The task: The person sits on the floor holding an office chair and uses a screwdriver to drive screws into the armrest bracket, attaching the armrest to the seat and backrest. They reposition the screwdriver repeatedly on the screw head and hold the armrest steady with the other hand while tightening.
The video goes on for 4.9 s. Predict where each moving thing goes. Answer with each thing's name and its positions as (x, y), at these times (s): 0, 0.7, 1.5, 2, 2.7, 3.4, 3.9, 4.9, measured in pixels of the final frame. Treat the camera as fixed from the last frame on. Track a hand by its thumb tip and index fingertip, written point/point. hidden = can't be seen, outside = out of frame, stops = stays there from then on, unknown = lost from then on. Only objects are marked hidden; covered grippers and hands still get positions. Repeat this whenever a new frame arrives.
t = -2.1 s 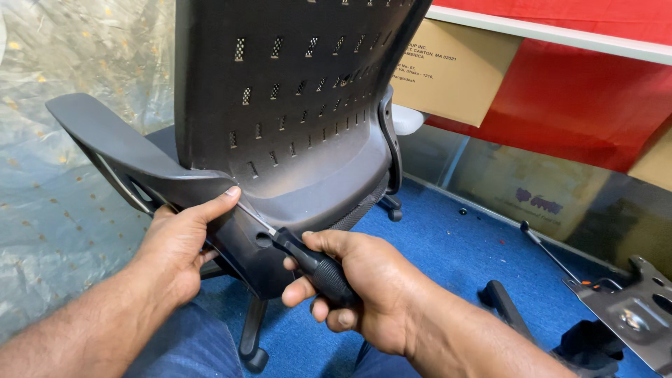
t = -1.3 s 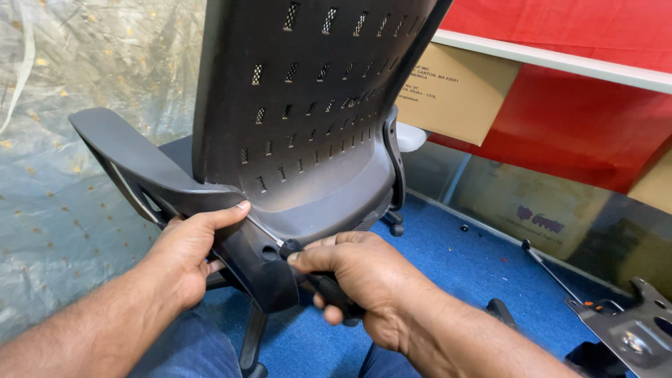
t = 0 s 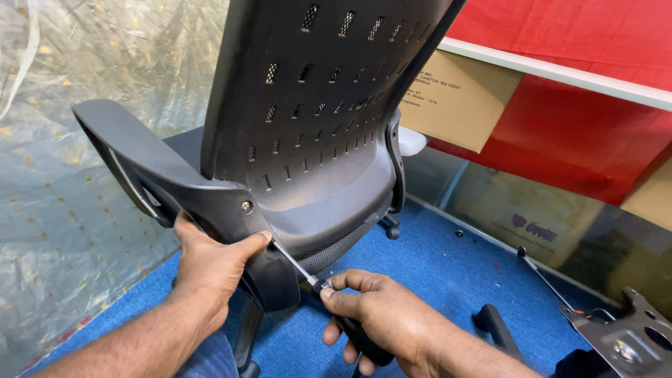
black-handled screwdriver: (328, 297) (324, 310) (324, 312) (331, 301) (328, 315) (330, 301) (329, 305) (334, 304)
left hand: (267, 236)/(196, 206) (272, 253)/(247, 227) (272, 250)/(232, 224) (270, 257)/(258, 233) (259, 259)/(246, 234) (272, 240)/(256, 229) (276, 246)/(263, 235) (275, 245)/(260, 232)
right hand: (323, 290)/(319, 301) (325, 316)/(316, 317) (319, 315)/(309, 314) (339, 291)/(329, 303) (338, 304)/(329, 316) (345, 279)/(332, 298) (323, 294)/(304, 277) (326, 272)/(313, 288)

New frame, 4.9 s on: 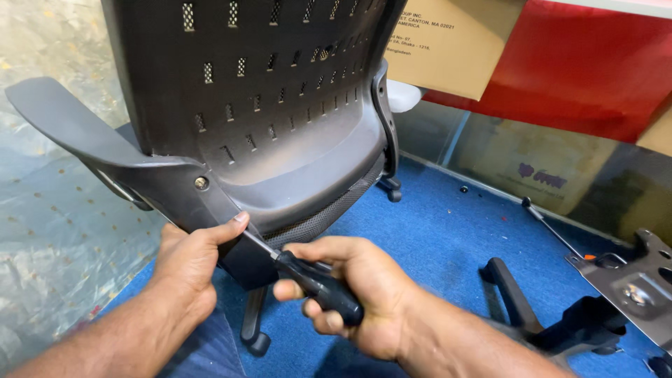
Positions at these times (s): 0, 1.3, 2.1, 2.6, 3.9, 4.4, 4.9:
black-handled screwdriver: (304, 277) (265, 247) (308, 270) (301, 266) (298, 281) (305, 287) (309, 286)
left hand: (244, 219)/(229, 207) (251, 220)/(235, 213) (250, 217)/(237, 207) (248, 217)/(234, 210) (250, 218)/(237, 211) (249, 218)/(237, 212) (250, 218)/(235, 222)
right hand: (291, 245)/(282, 262) (280, 288)/(271, 250) (321, 269)/(298, 256) (303, 286)/(292, 259) (295, 307)/(298, 258) (308, 261)/(298, 278) (304, 268)/(278, 262)

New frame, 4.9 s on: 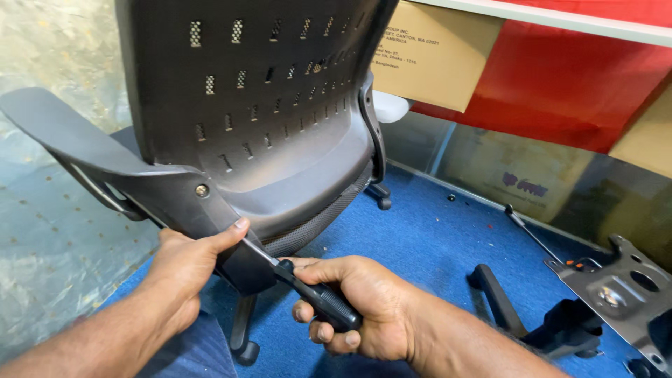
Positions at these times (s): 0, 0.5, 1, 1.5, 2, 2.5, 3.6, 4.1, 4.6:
black-handled screwdriver: (304, 288) (300, 291) (295, 291) (295, 292) (291, 293) (275, 274) (288, 294) (295, 282) (278, 276)
left hand: (245, 223)/(230, 227) (238, 226)/(228, 226) (231, 225)/(191, 218) (229, 226)/(188, 216) (229, 226)/(196, 217) (234, 227)/(196, 220) (235, 223)/(225, 225) (234, 222)/(222, 221) (218, 215)/(203, 224)
right hand: (299, 270)/(274, 265) (292, 271)/(271, 272) (286, 265)/(266, 281) (288, 264)/(269, 284) (284, 264)/(268, 299) (273, 279)/(279, 302) (276, 272)/(262, 274) (294, 257)/(298, 300) (275, 283)/(271, 265)

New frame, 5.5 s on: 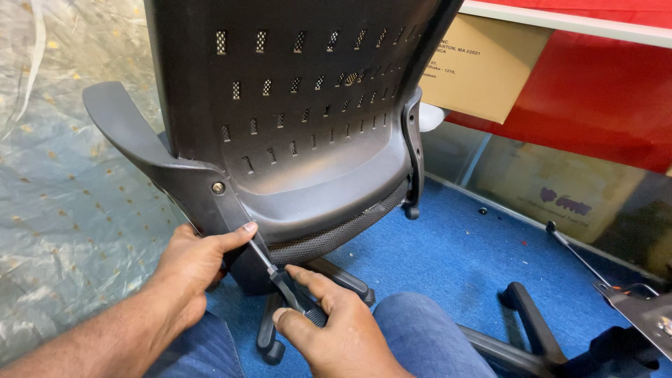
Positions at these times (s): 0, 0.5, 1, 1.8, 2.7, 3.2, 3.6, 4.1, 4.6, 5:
black-handled screwdriver: (290, 292) (313, 274) (307, 287) (312, 287) (311, 297) (313, 290) (305, 296) (313, 300) (324, 289) (302, 294)
left hand: (251, 227)/(224, 232) (251, 224)/(225, 229) (248, 228)/(224, 228) (259, 229)/(233, 229) (263, 229)/(250, 218) (264, 226)/(254, 220) stops
right hand: (284, 302)/(283, 277) (340, 260)/(311, 275) (307, 299)/(308, 321) (332, 284)/(321, 323) (336, 298)/(326, 323) (352, 286)/(322, 296) (309, 316)/(307, 288) (333, 295)/(307, 284) (367, 282)/(322, 280) (317, 315)/(300, 298)

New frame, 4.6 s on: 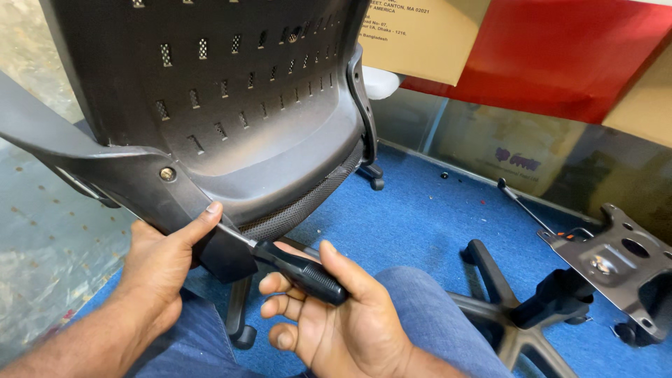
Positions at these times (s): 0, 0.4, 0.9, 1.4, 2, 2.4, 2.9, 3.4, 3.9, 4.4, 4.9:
black-handled screwdriver: (288, 266) (265, 274) (271, 278) (283, 272) (277, 279) (268, 280) (274, 280) (270, 276) (274, 268) (268, 268) (274, 250)
left hand: (216, 208)/(208, 205) (219, 208)/(207, 207) (220, 210)/(209, 207) (220, 209)/(201, 207) (218, 208)/(203, 206) (220, 205)/(184, 202) (216, 208)/(197, 208) (214, 207)/(200, 208) (214, 207)/(198, 215) stops
right hand: (332, 252)/(286, 257) (283, 293)/(264, 278) (293, 269)/(276, 286) (344, 241)/(305, 321) (314, 254)/(263, 266) (283, 285)/(257, 276) (315, 254)/(271, 286) (293, 263)/(269, 260) (301, 262)/(270, 298) (293, 256)/(267, 293) (291, 232)/(268, 266)

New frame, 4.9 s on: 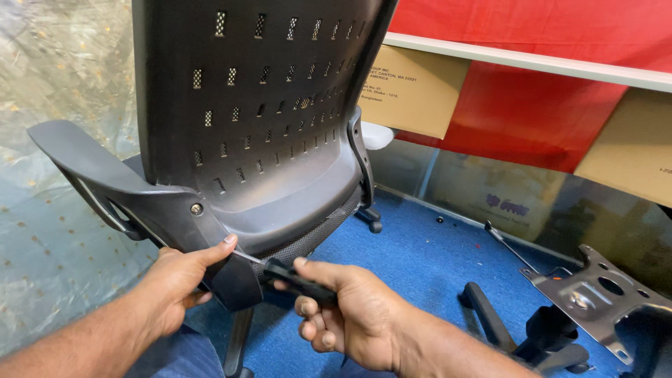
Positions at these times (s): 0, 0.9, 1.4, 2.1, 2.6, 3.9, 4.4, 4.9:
black-handled screwdriver: (288, 276) (286, 287) (289, 286) (290, 293) (272, 281) (292, 271) (279, 280) (282, 289)
left hand: (233, 239)/(218, 249) (235, 240)/(215, 255) (235, 240)/(221, 257) (236, 238)/(203, 256) (236, 239)/(211, 257) (233, 236)/(200, 254) stops
right hand: (303, 261)/(282, 290) (279, 283)/(280, 292) (275, 278)/(264, 278) (275, 285)/(262, 276) (269, 300)/(261, 270) (301, 254)/(280, 253) (284, 286)/(277, 266) (280, 285)/(267, 280)

